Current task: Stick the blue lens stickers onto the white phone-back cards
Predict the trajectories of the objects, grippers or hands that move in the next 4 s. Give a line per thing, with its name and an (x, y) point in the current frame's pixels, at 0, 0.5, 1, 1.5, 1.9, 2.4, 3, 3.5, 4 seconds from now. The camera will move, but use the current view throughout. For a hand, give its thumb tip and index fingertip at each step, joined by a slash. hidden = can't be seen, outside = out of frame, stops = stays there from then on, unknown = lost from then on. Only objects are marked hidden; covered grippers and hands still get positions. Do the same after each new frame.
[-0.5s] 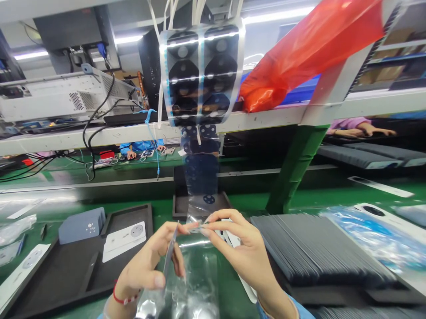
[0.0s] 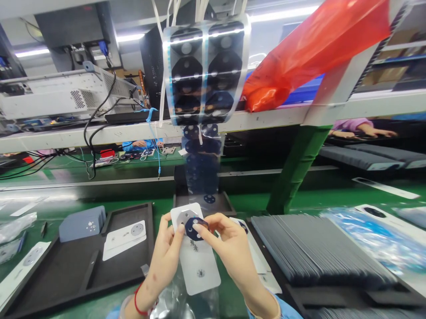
white phone-back card: (196, 249) (200, 255) (200, 259) (200, 259) (195, 250) (200, 256) (200, 255) (227, 225) (244, 242)
round blue lens sticker: (196, 229) (195, 230) (195, 232) (194, 232) (192, 229) (197, 236) (197, 233) (215, 205) hidden
left hand: (187, 223)/(183, 218) (186, 233)/(196, 225) (185, 235)/(192, 221) (186, 238)/(192, 220) (188, 234)/(187, 220) (198, 240)/(191, 228) (194, 241)/(191, 225) (160, 222)/(158, 207) (136, 231)/(133, 226)
right hand: (195, 224)/(201, 229) (195, 226)/(201, 234) (195, 228)/(201, 235) (194, 228)/(200, 235) (191, 229)/(197, 226) (194, 224)/(195, 230) (194, 227)/(195, 224) (225, 211)/(223, 205) (230, 212)/(235, 196)

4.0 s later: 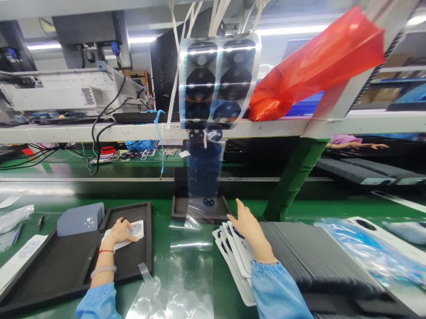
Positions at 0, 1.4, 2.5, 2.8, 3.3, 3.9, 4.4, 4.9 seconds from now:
white phone-back card: (125, 233) (166, 243) (194, 254) (193, 256) (192, 257) (195, 256) (196, 257) (201, 263)
round blue lens sticker: hidden (201, 215) (193, 235) (193, 234) (192, 235) (193, 235) (193, 232) (198, 237)
left hand: (134, 229)/(131, 224) (156, 214)/(181, 215) (199, 240)/(180, 221) (198, 242)/(180, 221) (198, 245)/(180, 222) (193, 245)/(186, 223) (186, 236)/(187, 225) (194, 243)/(187, 227)
right hand: (228, 216)/(234, 200) (212, 221)/(196, 222) (197, 230)/(203, 236) (197, 231)/(203, 237) (195, 231)/(201, 238) (197, 230)/(201, 239) (195, 233)/(209, 212) (197, 223)/(196, 221)

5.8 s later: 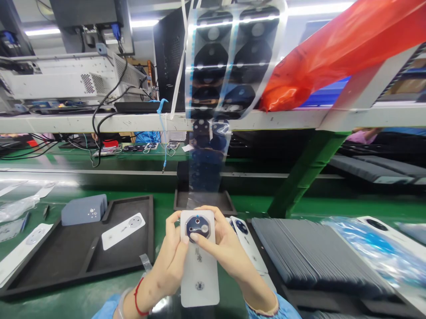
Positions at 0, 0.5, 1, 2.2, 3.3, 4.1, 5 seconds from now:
white phone-back card: (199, 257) (208, 276) (195, 253) (249, 241) stops
white phone-back card: (123, 231) (123, 231) (123, 231) (133, 225) (184, 248) (192, 249) (198, 248)
round blue lens sticker: (198, 228) (205, 245) (195, 224) hidden hidden hidden hidden
left hand: (184, 230)/(187, 215) (199, 260)/(204, 228) (195, 235)/(185, 211) (145, 212)/(140, 212) (194, 249)/(209, 254) (198, 249)/(211, 252) (198, 245)/(210, 250)
right hand: (192, 234)/(197, 214) (202, 258)/(196, 227) (204, 226)/(197, 211) (208, 196)/(212, 195) (206, 239)/(192, 222) (212, 235)/(197, 229) (209, 233)/(195, 233)

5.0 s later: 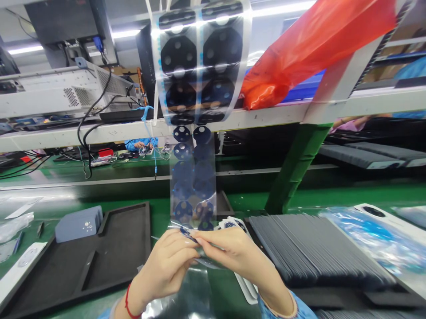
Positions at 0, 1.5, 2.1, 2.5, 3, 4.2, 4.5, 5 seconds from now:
white phone-back card: (186, 259) (187, 273) (176, 288) (170, 240) (190, 258) (187, 262) stops
round blue lens sticker: (188, 234) (200, 215) (194, 229) (212, 220) (191, 234) stops
left hand: (189, 254)/(201, 258) (170, 258)/(178, 261) (176, 271)/(178, 281) (166, 221)/(170, 225) (180, 232)/(187, 228) stops
right hand: (200, 240)/(186, 242) (214, 221)/(208, 222) (202, 229)/(206, 216) (216, 219)/(219, 223) (193, 228)/(198, 234) stops

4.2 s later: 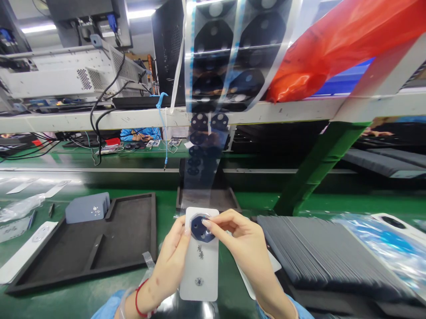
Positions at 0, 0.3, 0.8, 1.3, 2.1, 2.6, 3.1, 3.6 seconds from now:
white phone-back card: (200, 253) (200, 253) (201, 253) (201, 253) (202, 250) (205, 257) (199, 255) (192, 230)
round blue lens sticker: (202, 229) (202, 228) (202, 228) (202, 228) (200, 225) (202, 229) (196, 225) (186, 211)
left hand: (193, 224)/(199, 219) (193, 225)/(198, 218) (192, 224)/(198, 218) (192, 225)/(198, 217) (204, 231)/(196, 222) (207, 233)/(200, 223) (192, 221)/(190, 224) (186, 212)/(180, 215)
right hand: (205, 222)/(208, 227) (205, 221)/(209, 227) (205, 220)/(209, 226) (205, 221)/(209, 226) (203, 224)/(225, 191) (202, 216)/(202, 214) (195, 230)/(195, 206) (188, 228)/(197, 198)

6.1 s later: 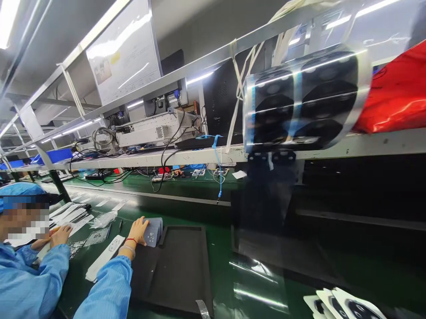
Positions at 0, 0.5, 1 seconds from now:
small bunch of phone-back cards: (150, 233) (147, 232) (171, 239)
left hand: (149, 232)/(149, 223) (146, 242)/(147, 235) (180, 248)/(181, 238)

